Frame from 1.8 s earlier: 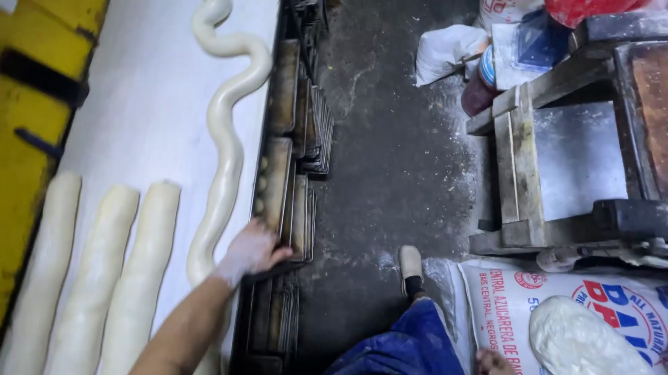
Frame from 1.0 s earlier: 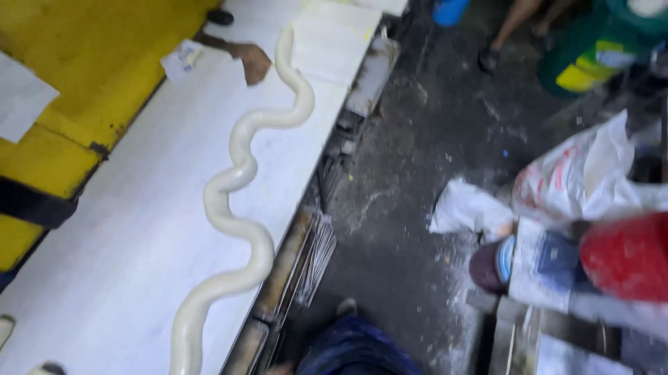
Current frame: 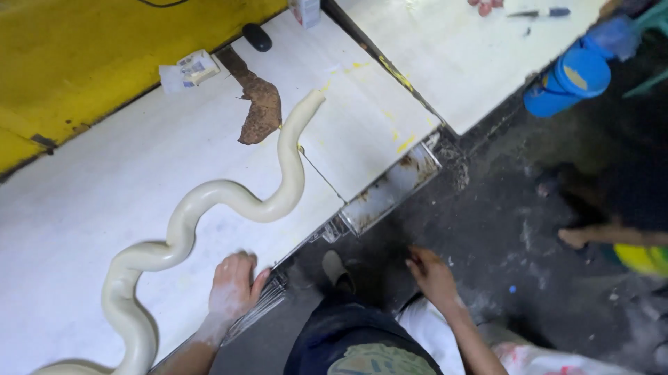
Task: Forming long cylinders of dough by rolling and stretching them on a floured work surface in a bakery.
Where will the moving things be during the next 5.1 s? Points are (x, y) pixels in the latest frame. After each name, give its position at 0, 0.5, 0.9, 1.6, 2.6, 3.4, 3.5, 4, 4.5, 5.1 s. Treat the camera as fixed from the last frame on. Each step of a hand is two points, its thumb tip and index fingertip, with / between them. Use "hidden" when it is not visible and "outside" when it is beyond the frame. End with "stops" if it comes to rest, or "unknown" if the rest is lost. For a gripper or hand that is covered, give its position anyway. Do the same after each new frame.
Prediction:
long thin dough rope: (179, 234) (174, 254) (186, 242) (223, 188) (198, 210) (224, 225) (226, 222) (218, 225) (199, 232) (198, 241)
left hand: (268, 273)/(256, 268) (262, 260)/(249, 260) (320, 178)/(286, 163) (351, 130)/(333, 117) (363, 175)/(340, 155) (356, 188)/(337, 170) (353, 184)/(334, 166) (333, 185)/(309, 171) (294, 205)/(265, 190) (309, 194)/(290, 184)
right hand: (411, 268)/(412, 255) (321, 124)/(294, 109) (342, 136)/(323, 129) (361, 142)/(348, 121) (397, 133)/(392, 115) (383, 163)/(375, 144) (376, 177)/(364, 149) (349, 175)/(334, 155) (356, 178)/(347, 151) (281, 181)/(263, 173)

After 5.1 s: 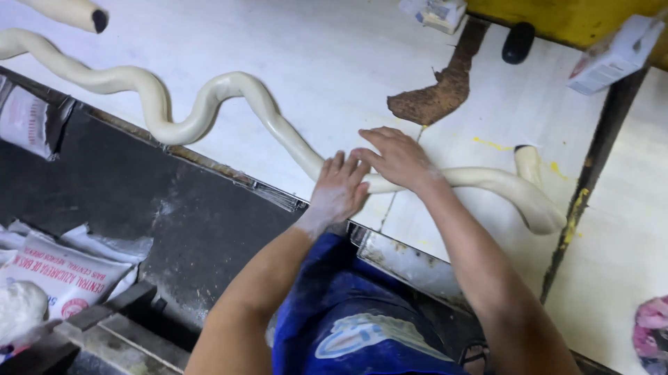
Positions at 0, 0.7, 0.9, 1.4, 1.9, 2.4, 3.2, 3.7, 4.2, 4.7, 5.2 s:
long thin dough rope: (269, 115) (257, 94) (259, 103) (259, 117) (245, 101) (231, 120) (208, 140) (259, 148) (209, 137) (192, 130) (220, 132)
left hand: (367, 183)/(368, 160) (314, 170)/(310, 143) (314, 169)/(312, 142) (334, 171)/(340, 149) (296, 151)/(290, 131) (297, 166)/(286, 146) (269, 170)/(264, 147) (254, 158)/(245, 133) (249, 138)/(250, 119) (223, 135)/(210, 122) (211, 141)/(203, 120)
right hand: (362, 151)/(363, 130) (366, 151)/(380, 132) (357, 205)/(372, 190) (333, 189)/(347, 163) (366, 155)/(385, 141) (421, 165)/(449, 155) (308, 175)/(319, 144) (322, 189)/(335, 168) (279, 146)/(284, 122) (286, 118)/(295, 104) (292, 180)/(315, 164)

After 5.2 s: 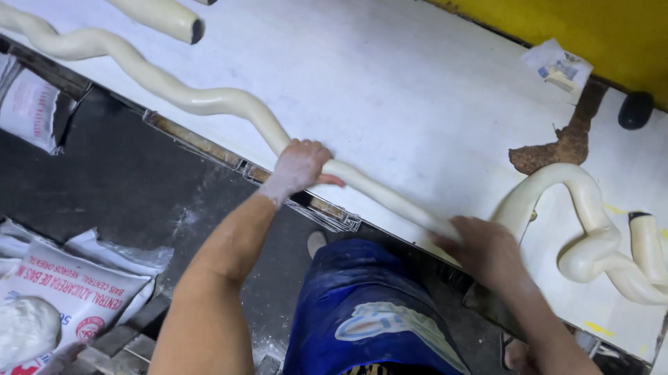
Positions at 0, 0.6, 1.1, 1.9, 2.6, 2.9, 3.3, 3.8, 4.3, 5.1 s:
long thin dough rope: (350, 175) (302, 137) (265, 113) (297, 132) (237, 118) (255, 113) (238, 105) (278, 120) (204, 90) (227, 112)
left hand: (341, 184)/(327, 159) (372, 142)/(368, 120) (297, 149)/(284, 126) (297, 142)/(276, 128) (273, 139)/(273, 115) (237, 118)/(224, 99) (204, 99)/(197, 78) (274, 127)/(256, 111) (245, 83)/(237, 65) (209, 114)/(208, 88)
right hand: (436, 239)/(452, 221) (375, 135)/(374, 114) (353, 143)/(369, 135) (434, 177)/(463, 167) (264, 136)/(276, 109) (293, 101)/(305, 90) (291, 112)/(299, 94) (387, 139)/(419, 134) (260, 78)/(273, 68) (253, 142)/(274, 129)

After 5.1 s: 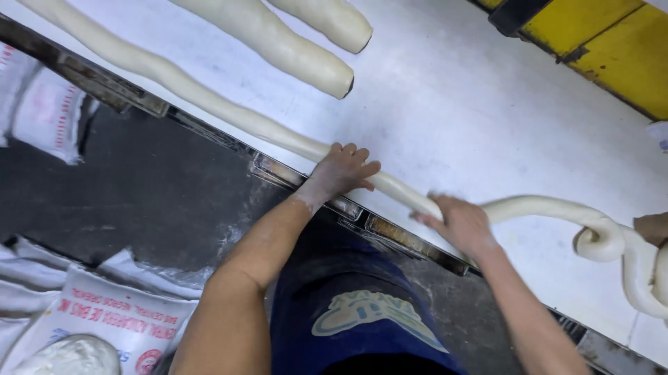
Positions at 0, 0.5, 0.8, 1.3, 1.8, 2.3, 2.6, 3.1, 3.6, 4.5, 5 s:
long thin dough rope: (388, 184) (367, 169) (343, 166) (298, 135) (295, 142) (285, 120) (217, 111) (218, 73) (211, 99) (142, 46) (108, 43)
left hand: (372, 188)/(375, 161) (370, 160)/(363, 139) (333, 167)/(330, 137) (270, 136)/(251, 104) (261, 139)/(249, 106) (275, 108)/(266, 90) (215, 120)/(204, 83) (185, 75)/(160, 47) (183, 95)/(159, 63) (121, 55)/(104, 20) (75, 40)/outside
right hand: (420, 218)/(432, 200) (367, 194)/(381, 161) (348, 177)/(369, 150) (371, 160)/(387, 144) (368, 196)/(387, 178) (297, 123)/(306, 103) (228, 118)/(246, 96) (274, 78)/(290, 77) (300, 160)/(327, 144) (174, 37)/(192, 30) (164, 86)/(186, 63)

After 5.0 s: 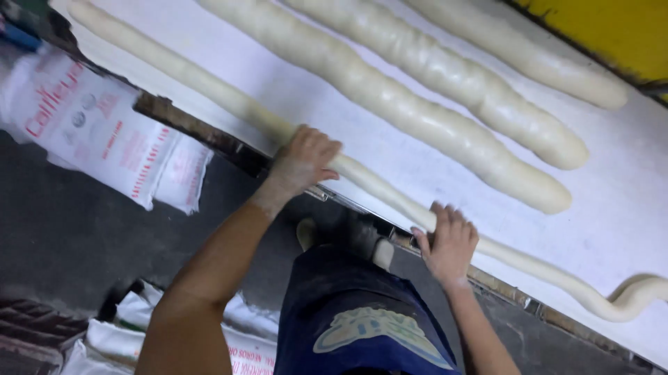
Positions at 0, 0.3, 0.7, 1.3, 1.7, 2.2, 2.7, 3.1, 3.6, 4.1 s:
long thin dough rope: (371, 183) (390, 176) (368, 158) (312, 144) (303, 137) (319, 147) (279, 121) (231, 102) (214, 74) (205, 76)
left hand: (342, 182)/(342, 145) (354, 171)/(331, 143) (364, 135)/(355, 116) (290, 151)/(285, 115) (265, 132)/(260, 97) (274, 134)/(265, 102) (257, 117)/(252, 85) (141, 64)/(124, 21) (148, 1)/outside (100, 31)/outside
right hand: (419, 222)/(437, 200) (473, 243)/(493, 228) (376, 156)/(381, 150) (351, 144)/(365, 137) (351, 165)/(370, 149) (368, 187)/(389, 166) (297, 128)/(314, 111) (184, 95)/(200, 80) (163, 37)/(180, 13) (120, 53)/(120, 8)

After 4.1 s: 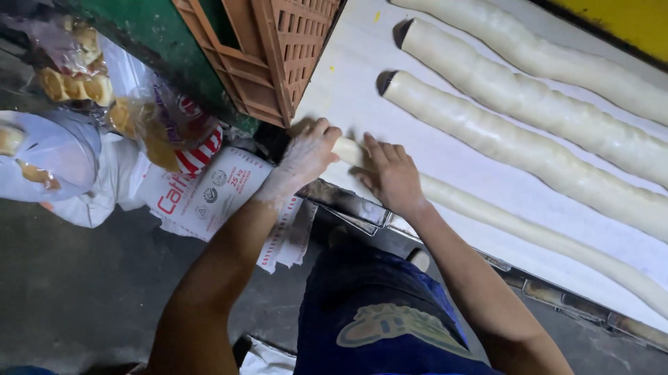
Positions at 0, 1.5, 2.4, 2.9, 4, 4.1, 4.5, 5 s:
long thin dough rope: (470, 206) (550, 229) (538, 231) (544, 230) (559, 230) (564, 233) (551, 230) (555, 227)
left hand: (337, 161)/(339, 134) (441, 217)/(431, 172) (429, 219)/(434, 153) (430, 211)/(432, 145) (439, 229)/(440, 186) (437, 233)/(438, 184) (428, 233)/(438, 169) (427, 224)/(441, 157)
right hand: (361, 181)/(368, 144) (412, 245)/(421, 204) (445, 241)/(434, 199) (456, 234)/(472, 183) (405, 261)/(416, 216) (432, 270)/(427, 213) (411, 272)/(414, 218) (416, 261)/(417, 200)

